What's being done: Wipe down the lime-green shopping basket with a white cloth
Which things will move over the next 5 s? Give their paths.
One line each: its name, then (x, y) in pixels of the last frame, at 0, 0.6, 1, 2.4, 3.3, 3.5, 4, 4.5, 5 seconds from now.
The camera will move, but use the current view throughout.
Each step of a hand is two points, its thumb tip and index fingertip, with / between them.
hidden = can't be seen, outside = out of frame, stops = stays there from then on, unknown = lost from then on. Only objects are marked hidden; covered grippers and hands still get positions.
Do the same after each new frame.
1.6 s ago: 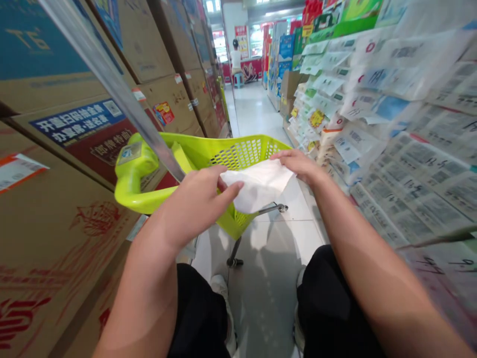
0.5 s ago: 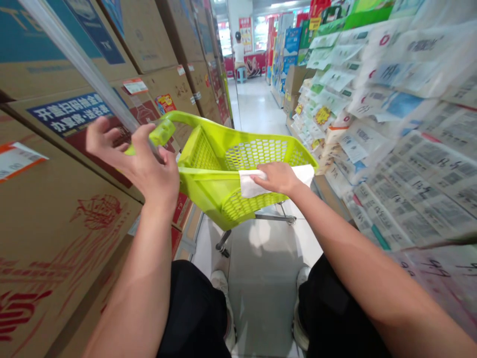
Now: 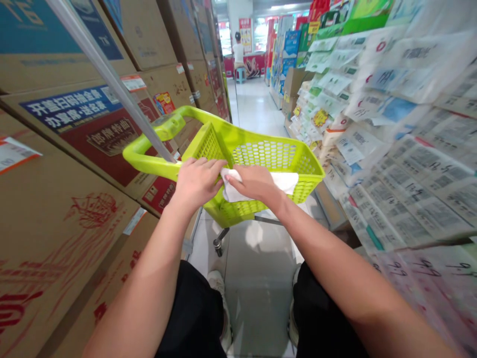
lime-green shopping cart: (237, 167) (234, 169) (240, 166) (225, 169) (230, 164) (233, 163) (240, 165) (230, 162) (231, 163)
white cloth: (259, 185) (287, 184) (264, 185) (293, 176) (288, 187) (288, 187) (281, 188) (292, 184) (261, 185)
left hand: (221, 178)/(225, 167) (220, 176)/(220, 171) (231, 173)/(236, 168) (225, 180)/(225, 174) (219, 164)/(210, 169) (226, 166)/(218, 169) (234, 175)/(225, 175) (226, 172)/(214, 169) (230, 176)/(216, 174)
right hand: (227, 176)/(236, 172) (266, 176)/(273, 178) (236, 171)/(242, 173) (285, 165)/(288, 168) (274, 181)/(280, 181) (262, 180)/(271, 180) (252, 180)/(259, 178) (278, 179)/(283, 179) (231, 177)/(241, 175)

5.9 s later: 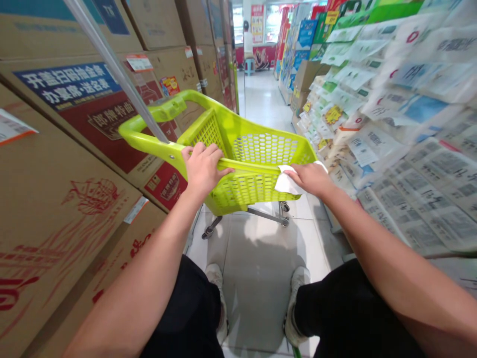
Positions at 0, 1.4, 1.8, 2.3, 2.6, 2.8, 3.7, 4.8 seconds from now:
lime-green shopping cart: (233, 155) (237, 158) (238, 158) (238, 157) (240, 158) (237, 158) (239, 156) (257, 152)
white cloth: (297, 179) (284, 182) (296, 186) (273, 179) (275, 179) (297, 182) (295, 185) (255, 201)
left hand: (234, 165)/(222, 163) (241, 171)/(226, 170) (239, 171)/(225, 170) (238, 169)/(230, 171) (240, 170)/(231, 171) (240, 172)/(228, 169) (239, 173)/(227, 168) (238, 171)/(236, 168)
right hand: (286, 171)/(292, 173) (257, 174)/(262, 178) (276, 178)/(277, 181) (249, 173)/(255, 176) (250, 173)/(254, 175) (280, 175)/(281, 176) (275, 177)/(284, 181) (274, 195)/(282, 205)

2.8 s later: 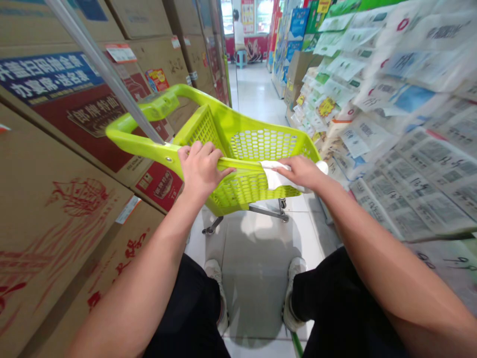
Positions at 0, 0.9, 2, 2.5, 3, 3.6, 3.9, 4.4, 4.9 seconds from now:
lime-green shopping cart: (230, 153) (232, 151) (250, 147) (250, 144) (253, 143) (263, 144) (261, 145) (257, 146) (265, 145)
white cloth: (291, 175) (289, 178) (250, 196) (247, 190) (237, 188) (279, 192) (276, 191) (272, 190) (269, 203)
left hand: (233, 168)/(221, 164) (232, 168)/(220, 164) (231, 166)/(229, 164) (216, 175)/(214, 164) (216, 169)/(213, 176) (236, 163)/(232, 157) (246, 176)/(245, 158) (226, 174)/(228, 161) unknown
right hand: (273, 169)/(275, 170) (269, 171)/(278, 175) (268, 189)/(276, 198) (275, 168)/(282, 166) (242, 188)/(251, 186) (255, 197)/(264, 193) (234, 194)/(245, 192) (246, 196)/(258, 193) (228, 202)/(237, 198)

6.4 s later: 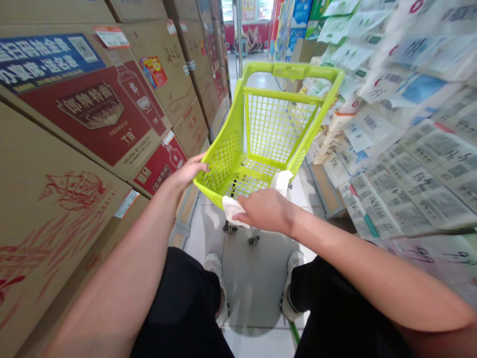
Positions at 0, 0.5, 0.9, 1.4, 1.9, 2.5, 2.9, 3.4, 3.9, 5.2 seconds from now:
lime-green shopping cart: (259, 147) (260, 155) (279, 155) (304, 156) (313, 155) (315, 152) (313, 146) (317, 137) (306, 138) (303, 138)
white cloth: (257, 204) (254, 221) (273, 220) (264, 198) (282, 187) (306, 191) (291, 175) (286, 164) (304, 161) (305, 162)
left hand: (210, 172)/(219, 156) (245, 221)/(244, 206) (251, 231)/(249, 218) (243, 200)/(240, 193) (260, 180)/(250, 185) (280, 201)/(268, 197) (260, 180)/(259, 176) (254, 172)/(247, 161) (252, 174)/(248, 167) (254, 179)/(248, 179)
right hand: (233, 216)/(246, 207) (262, 190)/(279, 196) (282, 190)/(301, 190) (286, 172)/(293, 174) (318, 140)/(313, 147) (293, 171)/(293, 168) (275, 175)/(270, 174) (262, 165)/(264, 158) (285, 147)/(291, 156) (280, 159)/(283, 161)

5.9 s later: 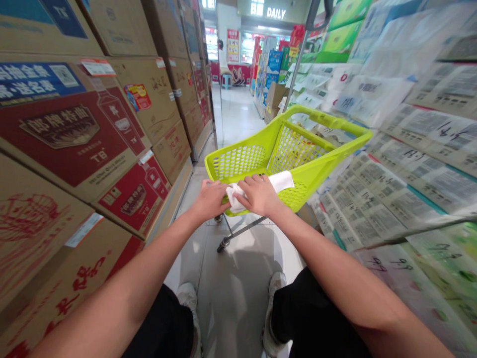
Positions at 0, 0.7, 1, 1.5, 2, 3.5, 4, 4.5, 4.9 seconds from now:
lime-green shopping cart: (276, 164) (275, 162) (273, 163) (271, 163) (268, 163) (261, 163) (264, 163) stops
white cloth: (259, 190) (256, 189) (298, 174) (290, 178) (280, 179) (287, 172) (304, 166) (242, 191) (293, 173)
left hand: (232, 200)/(229, 198) (229, 199)/(226, 197) (232, 199)/(225, 198) (225, 198)/(218, 196) (220, 197)/(212, 195) (213, 195)/(205, 194) (215, 196)/(206, 196) stops
right hand: (236, 193)/(244, 189) (237, 190)/(243, 186) (288, 161)/(286, 167) (281, 170)/(282, 173) (274, 179)/(277, 163) (271, 173)/(280, 161) (296, 159)/(302, 150) (239, 194)/(244, 175) (277, 165)/(288, 159)

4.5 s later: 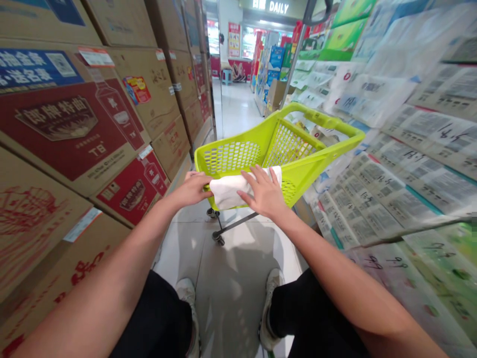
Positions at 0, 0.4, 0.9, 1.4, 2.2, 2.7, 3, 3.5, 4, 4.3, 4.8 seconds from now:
white cloth: (243, 188) (294, 171) (288, 175) (275, 177) (267, 177) (280, 173) (248, 185) (252, 184) (266, 181) (248, 189) (251, 188)
right hand: (239, 191)/(245, 172) (278, 163)/(289, 157) (279, 167)/(288, 159) (252, 171)/(258, 178) (243, 174)/(249, 165) (259, 169)/(265, 172) (229, 187)/(232, 181) (230, 183)/(242, 182) (240, 176)/(254, 182) (224, 182)/(240, 187) (220, 187)/(236, 186)

